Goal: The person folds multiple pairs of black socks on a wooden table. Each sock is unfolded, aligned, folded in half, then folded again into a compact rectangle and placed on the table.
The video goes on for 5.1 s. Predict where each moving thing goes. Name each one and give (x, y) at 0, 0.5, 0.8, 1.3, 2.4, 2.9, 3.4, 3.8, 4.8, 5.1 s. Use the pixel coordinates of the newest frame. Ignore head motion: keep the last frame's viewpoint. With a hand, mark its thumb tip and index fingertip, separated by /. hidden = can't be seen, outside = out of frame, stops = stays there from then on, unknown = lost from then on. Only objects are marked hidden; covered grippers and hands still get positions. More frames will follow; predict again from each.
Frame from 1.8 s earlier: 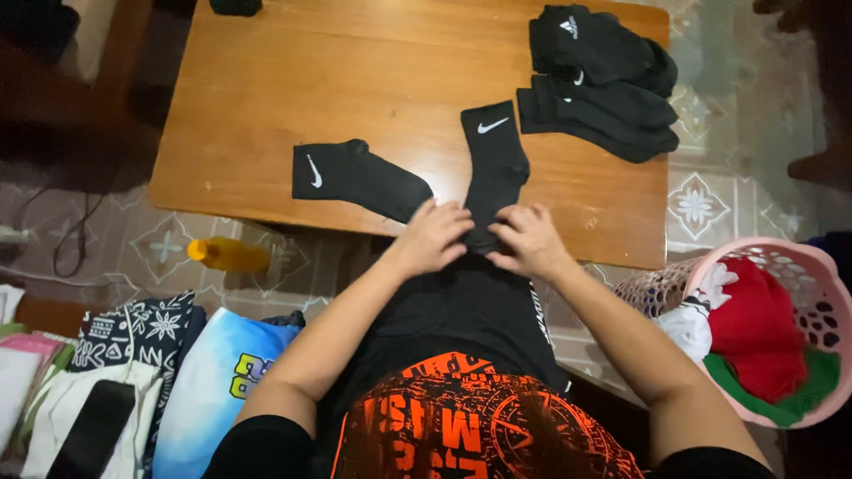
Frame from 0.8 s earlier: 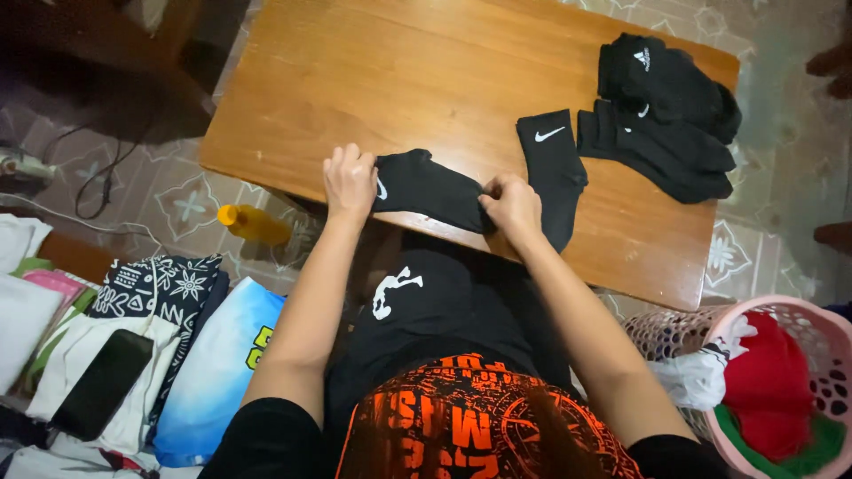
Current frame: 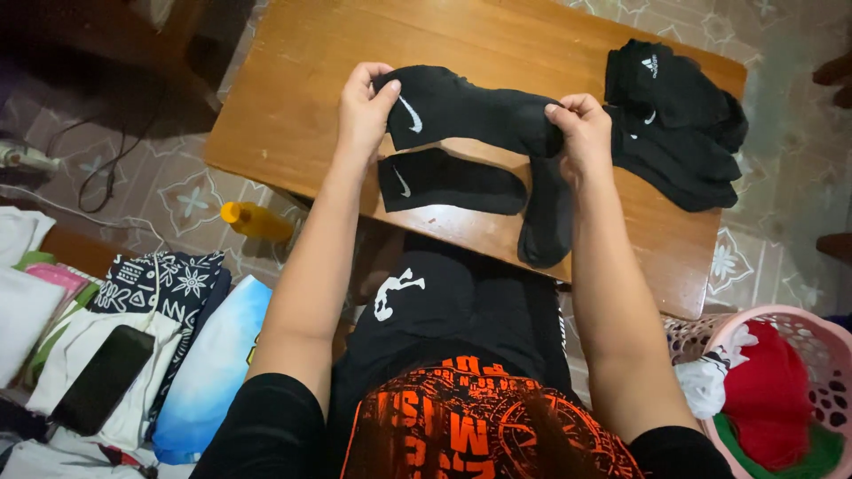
pair of black Nike socks: (466, 112) (444, 178) (441, 179) (445, 172) (498, 159) (492, 170) (481, 167) (479, 184) (473, 177) (470, 197)
left hand: (397, 83)/(392, 72) (388, 170)/(380, 159) (385, 163)/(375, 153) (417, 167)/(405, 136) (479, 164)/(469, 118) (495, 192)/(484, 148) (446, 215)/(436, 191) (440, 224)/(460, 210) (462, 225)/(463, 191) (436, 245)/(451, 226)
right hand: (547, 109)/(561, 106) (503, 175)/(515, 162) (502, 180)/(513, 164) (480, 168)/(490, 145) (526, 149)/(538, 142) (515, 135)/(536, 116) (468, 255)/(468, 200) (479, 237)/(473, 223) (458, 256)/(463, 207) (467, 254)/(463, 228)

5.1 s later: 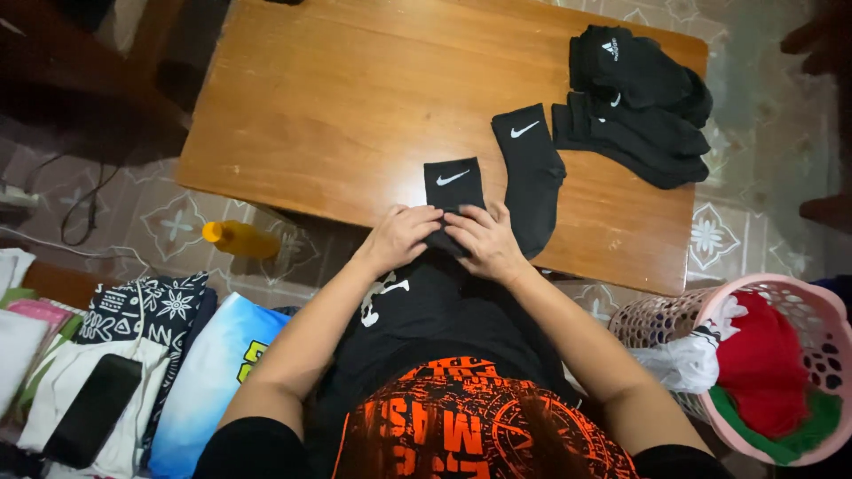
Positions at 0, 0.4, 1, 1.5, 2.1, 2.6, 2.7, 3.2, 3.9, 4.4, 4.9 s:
pair of black Nike socks: (453, 196) (453, 195) (457, 190) (457, 185) (456, 207) (487, 171) (463, 187) (462, 204) (442, 189) (440, 193) (443, 201)
left hand: (424, 247)/(437, 226) (443, 199)/(428, 182) (449, 196)/(429, 185) (447, 189)/(451, 170) (451, 190)/(464, 170) (479, 221)/(475, 213) (461, 198)/(456, 194) (465, 202)/(449, 170) (434, 184)/(433, 171) (438, 181)/(436, 173) (420, 174)/(429, 170)
right hand: (455, 253)/(448, 227) (462, 193)/(475, 186) (465, 196)/(479, 173) (470, 190)/(473, 168) (460, 207)/(459, 185) (509, 162)/(517, 157) (477, 175)/(494, 173) (463, 200)/(475, 193) (470, 195)/(477, 165) (463, 187)/(473, 166) (500, 183)/(499, 174)

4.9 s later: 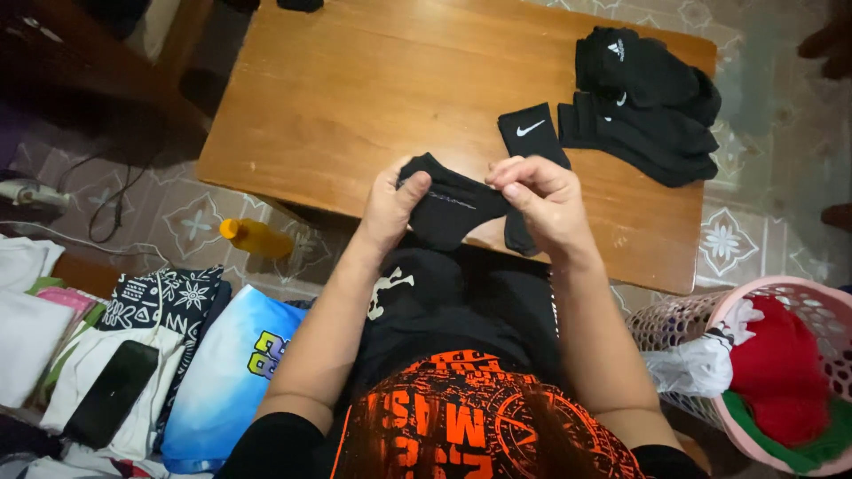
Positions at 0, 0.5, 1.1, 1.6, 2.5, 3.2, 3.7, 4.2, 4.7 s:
pair of black Nike socks: (450, 204) (421, 186) (316, 47) (286, 40) stops
pair of black Nike socks: (535, 144) (535, 144) (535, 144) (535, 144) (305, 169) (231, 240) (177, 328) (123, 341) (315, 266)
left hand: (427, 177)/(436, 173) (406, 162)/(407, 162) (332, 89)/(316, 59) (364, 88)/(360, 63) (318, 191)/(284, 184) (305, 221)/(289, 216) (288, 244)/(273, 239) (295, 250)/(268, 252) (394, 227)/(394, 211)
right hand: (506, 186)/(505, 178) (439, 217)/(435, 183) (351, 93)/(358, 60) (392, 107)/(402, 80) (369, 184)/(363, 163) (323, 209)/(325, 181) (311, 221)/(312, 208) (313, 227)/(309, 193) (417, 246)/(420, 219)

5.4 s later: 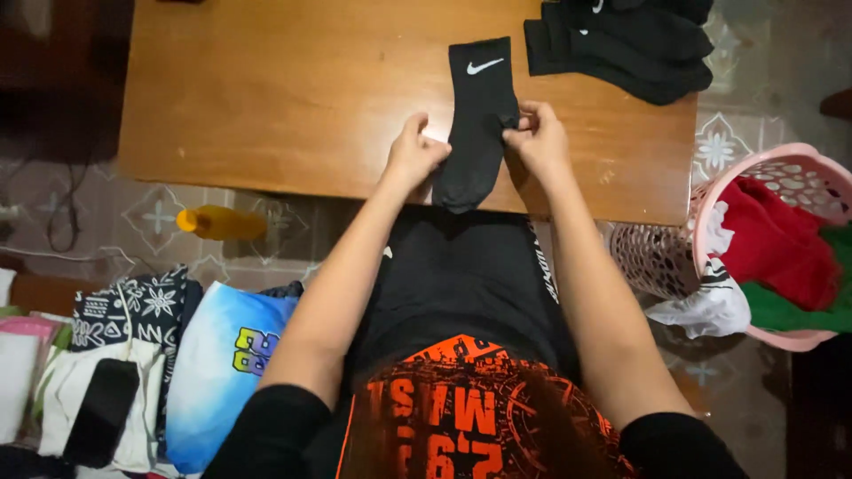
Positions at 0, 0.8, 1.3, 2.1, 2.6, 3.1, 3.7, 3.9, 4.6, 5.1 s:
pair of black Nike socks: (479, 124) (471, 125) (469, 124) (461, 112) (455, 115) (444, 128) (439, 122) (441, 123) (443, 126) (438, 145)
left hand: (446, 149)/(427, 116) (429, 211)/(444, 193) (422, 202)/(427, 193) (448, 172)/(432, 123) (452, 142)/(439, 112) (441, 154)/(422, 133) (434, 120)/(422, 117) (431, 113)/(419, 114) (438, 123)/(416, 111) (428, 138)/(432, 109)
right hand: (506, 126)/(518, 106) (471, 209)/(464, 190) (465, 199)/(469, 192) (475, 158)/(477, 153) (464, 167)/(475, 149) (463, 187)/(454, 164) (453, 111)/(468, 113) (452, 104)/(469, 106) (452, 117)/(471, 111) (454, 139)/(455, 111)

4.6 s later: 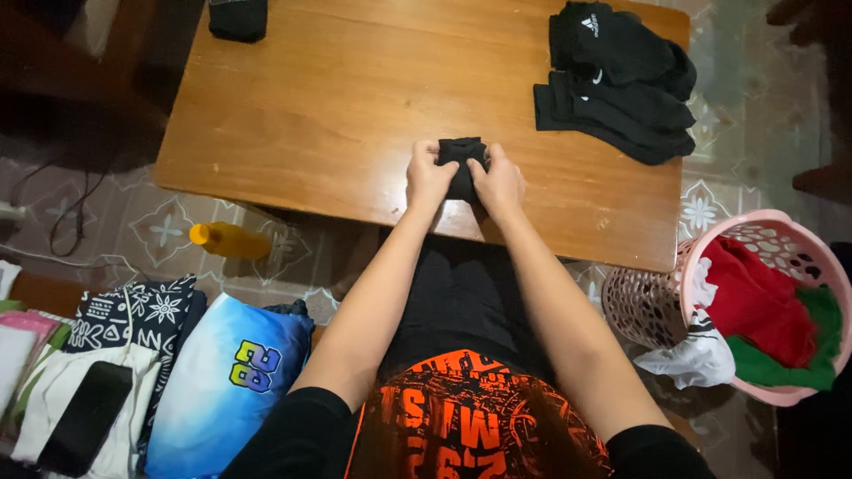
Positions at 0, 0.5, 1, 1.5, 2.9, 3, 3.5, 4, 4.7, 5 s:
pair of black Nike socks: (462, 166) (462, 182) (456, 189) (461, 185) (450, 173) (449, 171) (447, 169) (447, 190) (445, 174) (451, 169)
left hand: (455, 164)/(436, 151) (448, 177)/(455, 151) (444, 182)/(452, 162) (443, 169)/(444, 159) (456, 207)/(447, 194) (455, 200)/(444, 187) (444, 198)/(430, 177) (435, 205)/(441, 196) (436, 165)/(417, 157) (445, 171)/(426, 165)
right hand: (470, 159)/(487, 155) (474, 180)/(478, 155) (471, 187)/(476, 172) (476, 186)/(485, 174) (475, 206)/(481, 198) (473, 196)/(481, 194) (443, 242)/(448, 195) (459, 237)/(453, 214) (455, 164)/(467, 167) (458, 178)/(467, 172)

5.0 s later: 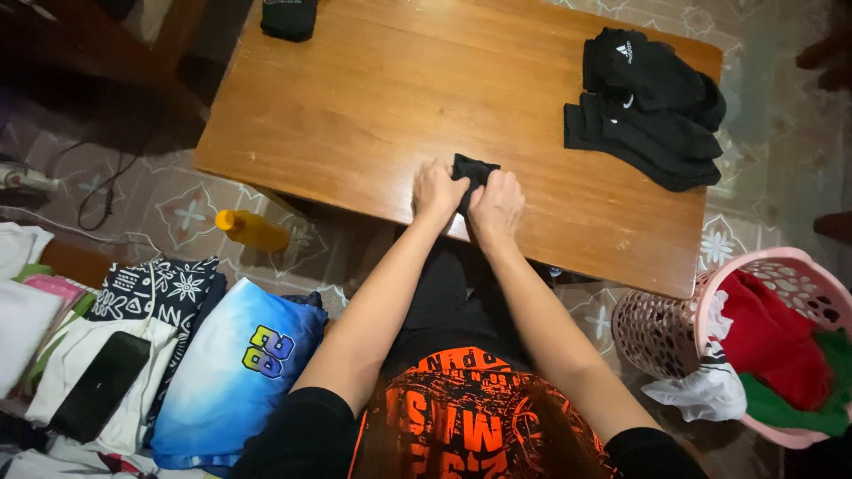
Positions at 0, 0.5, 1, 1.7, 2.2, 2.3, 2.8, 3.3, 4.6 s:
pair of black Nike socks: (473, 178) (476, 194) (482, 191) (483, 222) (515, 189) (529, 180) (518, 210) (496, 223) (491, 194)
left hand: (466, 180)/(448, 172) (475, 191)/(473, 171) (475, 196)/(470, 174) (469, 181)/(485, 165) (483, 186)/(485, 182) (514, 229)/(511, 221) (530, 224)/(528, 204) (509, 226)/(500, 211) (492, 184)/(489, 171)
right hand: (479, 187)/(489, 182) (489, 194)/(493, 165) (498, 197)/(504, 183) (474, 228)/(477, 196) (513, 185)/(530, 179) (538, 169)/(551, 171) (505, 190)/(518, 192) (491, 209)/(501, 196) (517, 190)/(525, 174)

